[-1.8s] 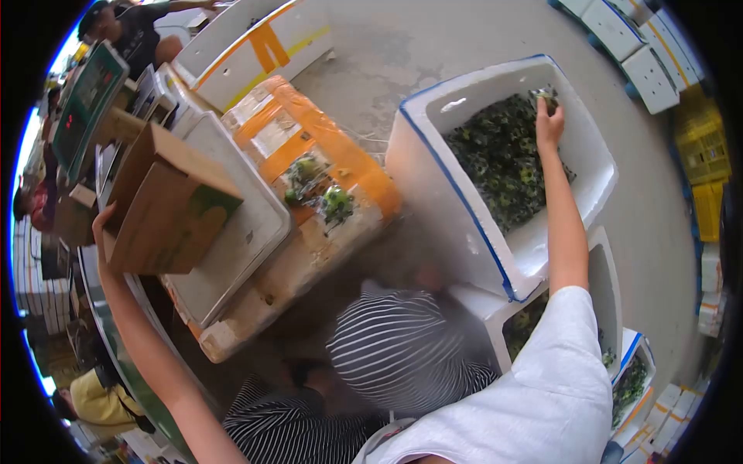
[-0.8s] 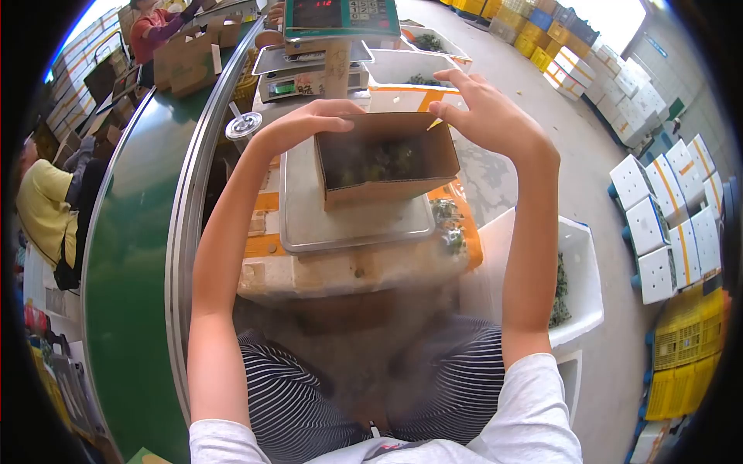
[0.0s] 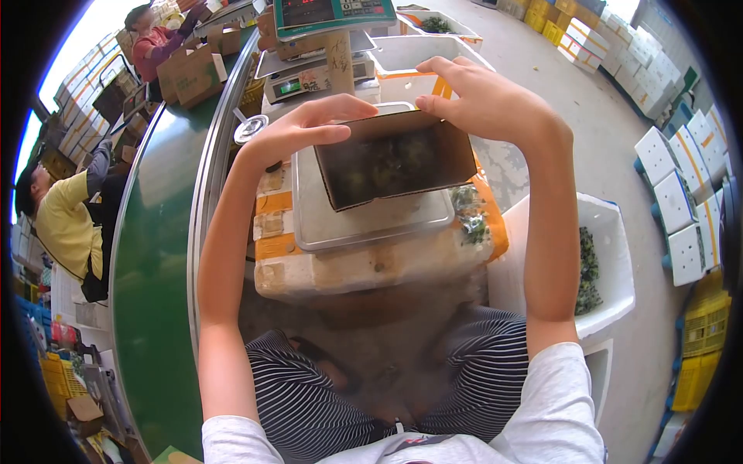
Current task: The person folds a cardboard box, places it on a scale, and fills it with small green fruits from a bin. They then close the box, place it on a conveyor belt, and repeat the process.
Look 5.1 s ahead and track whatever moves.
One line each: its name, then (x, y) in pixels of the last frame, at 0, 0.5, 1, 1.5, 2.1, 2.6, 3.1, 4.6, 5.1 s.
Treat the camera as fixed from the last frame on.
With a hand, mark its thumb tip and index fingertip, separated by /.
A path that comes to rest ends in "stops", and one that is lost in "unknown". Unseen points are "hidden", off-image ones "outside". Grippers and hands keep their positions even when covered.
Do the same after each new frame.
brown cardboard box with green print: (395, 159) (394, 161) (384, 163) (395, 162) (400, 165) (389, 150) (378, 132) (186, 172) (149, 319)
left hand: (350, 134)/(371, 111) (331, 123)/(358, 103) (350, 121)/(372, 102) (341, 115)/(365, 100) (318, 197)/(298, 205) (404, 164)/(370, 174) (384, 122)/(363, 108) (112, 153)/(141, 144) (109, 307)/(128, 302)
right hand: (427, 95)/(433, 68) (430, 99)/(435, 74) (394, 150)/(411, 143) (407, 131)/(419, 123) (482, 133)/(501, 152) (414, 136)/(429, 130) (393, 95)/(399, 73) (393, 34)/(388, 32) (335, 83)/(331, 77)

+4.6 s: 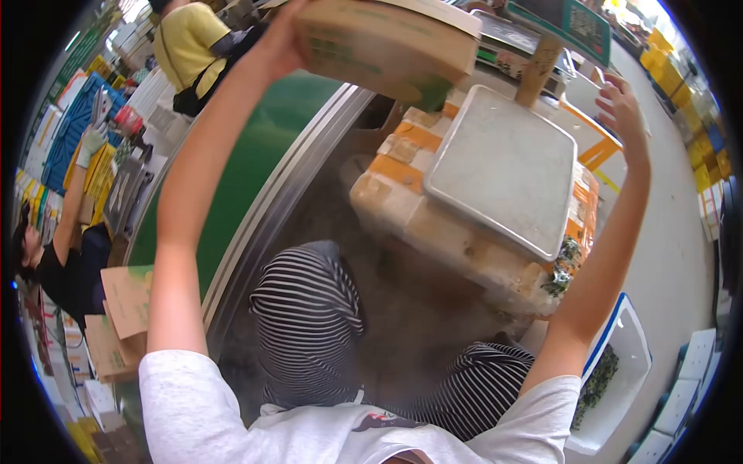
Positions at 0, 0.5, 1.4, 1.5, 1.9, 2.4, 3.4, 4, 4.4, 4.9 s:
brown cardboard box with green print: (387, 49) (229, 150) (218, 163) stops
brown cardboard box with green print: hidden (412, 282) (424, 280) (437, 294) (509, 178) (521, 192) (518, 164) (506, 164) (514, 164) (537, 178)
left hand: outside/(345, 2) (200, 117)/(221, 124) (393, 263)/(358, 268) (408, 265)/(372, 264) (508, 120)/(510, 181) (566, 149)/(522, 182) (540, 121)/(564, 108) (556, 70)/(558, 60) (499, 115)/(479, 126) (474, 206)/(500, 228)
right hand: (609, 81)/(603, 75) (554, 82)/(548, 75) (442, 308)/(435, 284) (461, 302)/(458, 267) (501, 155)/(512, 108) (561, 115)/(535, 125) (586, 148)/(565, 139) (563, 104)/(566, 105) (561, 117)/(556, 114) (589, 130)/(592, 91)

